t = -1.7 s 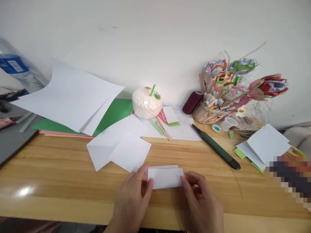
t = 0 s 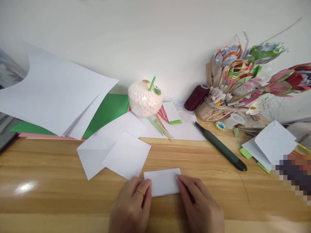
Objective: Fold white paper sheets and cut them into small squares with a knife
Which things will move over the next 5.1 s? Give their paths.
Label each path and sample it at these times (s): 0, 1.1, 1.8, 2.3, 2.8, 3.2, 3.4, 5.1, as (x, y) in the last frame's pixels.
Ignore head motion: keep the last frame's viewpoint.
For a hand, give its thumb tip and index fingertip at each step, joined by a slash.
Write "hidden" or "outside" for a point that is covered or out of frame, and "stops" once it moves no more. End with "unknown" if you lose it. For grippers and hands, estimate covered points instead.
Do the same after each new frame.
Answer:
small white paper: (162, 183) (162, 182) (164, 183) (164, 187) (164, 190) (169, 201) (169, 208) (164, 167)
dark green utility knife: (222, 148) (222, 148) (222, 148) (222, 148) (222, 148) (222, 148) (222, 148) (197, 214)
left hand: (146, 185)/(149, 180) (145, 184)/(149, 181) (144, 183)/(148, 184) (143, 182)/(146, 177) (150, 217)/(160, 204) outside/(153, 221) (152, 222)/(160, 214) (166, 188)/(169, 178)
right hand: (182, 182)/(177, 177) (182, 181)/(176, 177) (181, 184)/(179, 175) (175, 228)/(172, 200) (187, 224)/(183, 197) (193, 222)/(186, 193) (193, 203)/(187, 180) outside/(198, 220)

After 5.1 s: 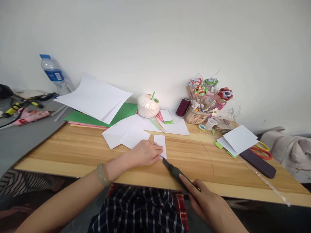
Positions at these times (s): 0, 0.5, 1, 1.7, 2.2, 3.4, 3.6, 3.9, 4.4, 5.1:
small white paper: (160, 145) (159, 149) (159, 149) (159, 149) (159, 149) (160, 149) (160, 148) (160, 149) (163, 138) (167, 125)
small white paper: (135, 137) (135, 137) (135, 137) (135, 137) (135, 137) (135, 137) (135, 137) (135, 137) (135, 137) (139, 142)
dark green utility knife: (181, 178) (181, 179) (182, 178) (183, 177) (182, 171) (172, 150) (172, 148) (174, 146) (189, 150) (199, 147)
left hand: (160, 156)/(163, 154) (160, 152)/(163, 146) (160, 152)/(163, 146) (160, 152)/(163, 146) (160, 152)/(161, 141) (160, 152)/(161, 136) stops
right hand: (193, 192)/(180, 175) (191, 192)/(180, 174) (192, 191)/(182, 173) (188, 186)/(180, 170) (185, 179)/(177, 164) (175, 155)/(169, 144) (175, 154)/(170, 143) (178, 153)/(175, 142) (191, 156)/(191, 144) (198, 151)/(200, 143)

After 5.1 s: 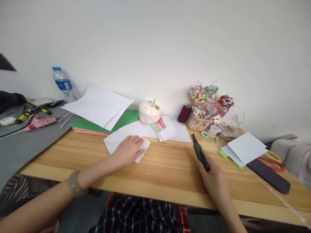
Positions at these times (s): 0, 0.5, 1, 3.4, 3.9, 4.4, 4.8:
small white paper: (139, 149) (150, 180) (149, 169) hidden hidden hidden (151, 165)
left hand: (145, 149)/(146, 142) (143, 197)/(154, 187) (138, 169)/(137, 173) unknown
right hand: (200, 160)/(202, 151) (161, 208)/(157, 175) (159, 171)/(161, 166) unknown

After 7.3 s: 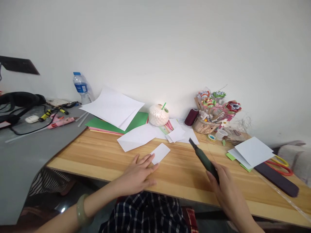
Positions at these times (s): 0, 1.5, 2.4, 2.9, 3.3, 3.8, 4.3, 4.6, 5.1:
small white paper: (159, 154) (162, 155) (161, 156) (161, 157) (161, 157) (161, 157) (161, 157) (160, 156) (175, 131)
dark green utility knife: (206, 162) (180, 191) (179, 189) (179, 184) (177, 175) (175, 162) (176, 154) (186, 171) (201, 178)
left hand: (155, 179)/(160, 162) (162, 160)/(158, 159) (162, 162)/(166, 148) (162, 160)/(166, 149) unknown
right hand: (209, 173)/(209, 163) (190, 207)/(181, 186) (189, 204)/(183, 186) (186, 196)/(182, 180) (183, 184)/(179, 170) (179, 171)/(178, 160) (180, 165)/(179, 155) (192, 180)/(187, 167) (203, 187)/(199, 171)

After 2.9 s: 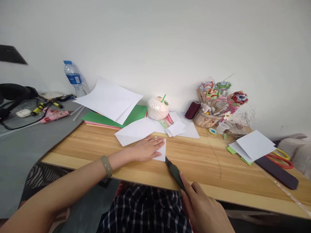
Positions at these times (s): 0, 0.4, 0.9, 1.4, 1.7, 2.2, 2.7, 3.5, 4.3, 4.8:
small white paper: (160, 151) (160, 151) (161, 150) (161, 150) (159, 150) (175, 124) (175, 127) stops
long white paper strip: (136, 131) (136, 131) (136, 131) (136, 131) (136, 131) (136, 131) (141, 127) (166, 171) (153, 157) (152, 159)
dark green utility knife: (178, 178) (177, 168) (174, 156) (176, 148) (186, 164) (201, 171) (213, 154) (218, 157) stops
right hand: (186, 190)/(182, 174) (182, 178)/(178, 164) (179, 165)/(177, 153) (180, 158)/(179, 148) (191, 173)/(187, 161) (203, 180)/(199, 164) (214, 164)/(215, 153) (184, 189)/(176, 188) (167, 154)/(169, 149) (165, 156)/(168, 143)

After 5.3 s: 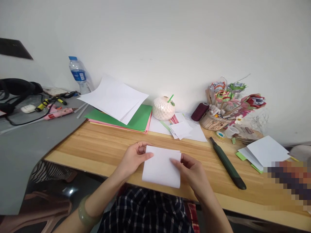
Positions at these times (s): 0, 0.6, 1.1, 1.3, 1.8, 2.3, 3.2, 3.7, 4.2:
long white paper strip: (162, 166) (172, 181) (181, 186) (184, 187) (184, 187) (183, 188) (182, 159) (173, 160) (172, 160)
left hand: (155, 154)/(151, 148) (159, 159)/(157, 159) (162, 162)/(157, 160) (164, 162)/(160, 161) (165, 163)/(162, 164) (164, 163)/(160, 166) (164, 159)/(164, 163) (161, 171)/(161, 169) (163, 171)/(171, 170)
right hand: (172, 158)/(172, 164) (186, 167)/(187, 174) (189, 172)/(190, 182) (190, 172)/(191, 183) (192, 172)/(193, 184) (192, 173)/(191, 183) (198, 174)/(186, 169) (187, 176)/(178, 170) (189, 179)/(179, 169)

